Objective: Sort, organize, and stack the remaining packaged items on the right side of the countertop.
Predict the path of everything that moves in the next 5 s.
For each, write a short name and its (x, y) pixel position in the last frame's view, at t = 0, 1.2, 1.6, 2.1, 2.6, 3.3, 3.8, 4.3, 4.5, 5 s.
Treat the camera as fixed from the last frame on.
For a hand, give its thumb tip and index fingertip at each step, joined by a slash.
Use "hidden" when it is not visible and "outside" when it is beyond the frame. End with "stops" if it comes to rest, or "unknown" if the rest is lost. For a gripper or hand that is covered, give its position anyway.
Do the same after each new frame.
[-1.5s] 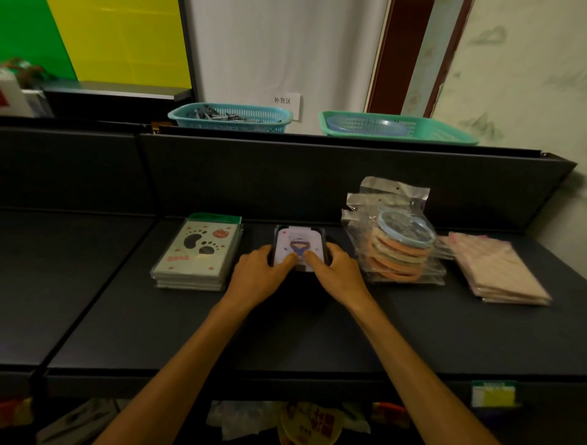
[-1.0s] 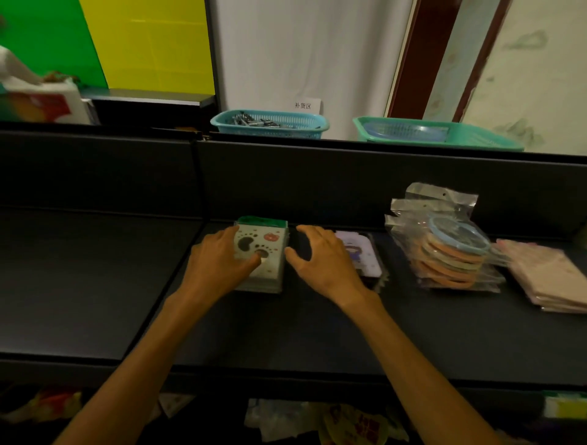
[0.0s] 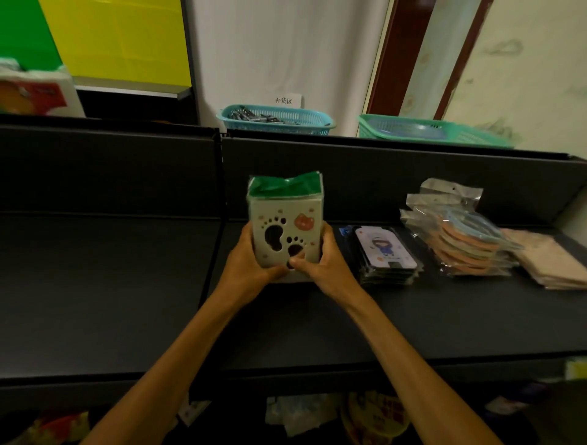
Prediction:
stack of green-topped footprint-pattern packages: (286, 227) (288, 254) stops
stack of bagged round bear-ear mirrors: (459, 234) (459, 234) (459, 234) (459, 234) (463, 234) (471, 217) (466, 228) (464, 228) (460, 228) (464, 224)
left hand: (292, 268)/(262, 218) (288, 265)/(268, 245) (289, 259)/(266, 227) (415, 254)/(393, 215) (481, 219)/(432, 218) (492, 252)/(458, 210) (485, 261)/(457, 215) (488, 263)/(453, 216) (488, 265)/(455, 220) (490, 250)/(457, 225)
right hand: (291, 261)/(308, 222) (296, 262)/(309, 242) (303, 253)/(312, 230) (456, 240)/(460, 221) (502, 218)/(495, 218) (497, 244)/(486, 221) (495, 258)/(483, 231) (492, 258)/(481, 233) (482, 254)/(472, 235) (492, 245)/(477, 235)

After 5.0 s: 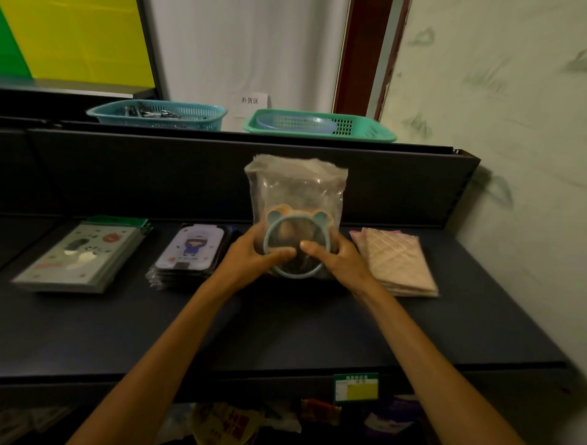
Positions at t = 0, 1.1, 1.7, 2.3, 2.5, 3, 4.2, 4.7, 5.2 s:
stack of bagged round bear-ear mirrors: (297, 222) (294, 231) (294, 230) (292, 228) (291, 228) (292, 229) (300, 234) stops
stack of pink quilted packages: (396, 261) (396, 261) (396, 261) (396, 261) (396, 261) (396, 261) (396, 260) (408, 252) (418, 227)
left hand: (294, 251)/(279, 223) (285, 232)/(254, 212) (294, 260)/(262, 219) (293, 257)/(271, 217) (294, 255)/(269, 208) (288, 256)/(268, 211) (408, 268)/(367, 235) (410, 265)/(389, 237) (411, 253)/(390, 209)
right hand: (302, 246)/(308, 235) (302, 261)/(317, 222) (305, 260)/(336, 216) (297, 259)/(323, 217) (298, 258)/(322, 216) (305, 248)/(326, 213) (407, 263)/(418, 237) (422, 255)/(423, 238) (418, 248)/(437, 217)

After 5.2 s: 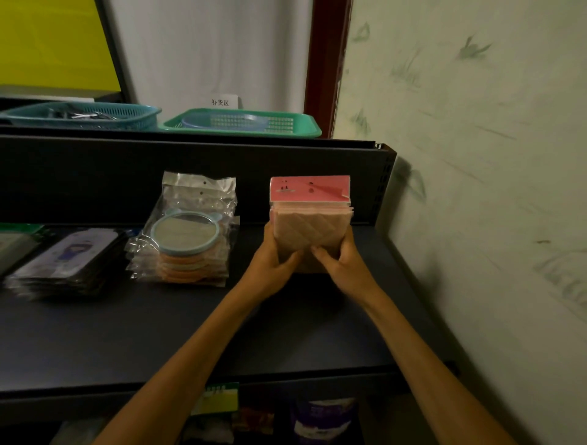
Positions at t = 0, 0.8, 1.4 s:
stack of pink quilted packages: (311, 224) (304, 249) (304, 257)
left hand: (304, 252)/(280, 206) (298, 256)/(278, 240) (297, 257)/(277, 242)
right hand: (311, 246)/(331, 213) (314, 252)/(326, 242) (311, 258)/(330, 233)

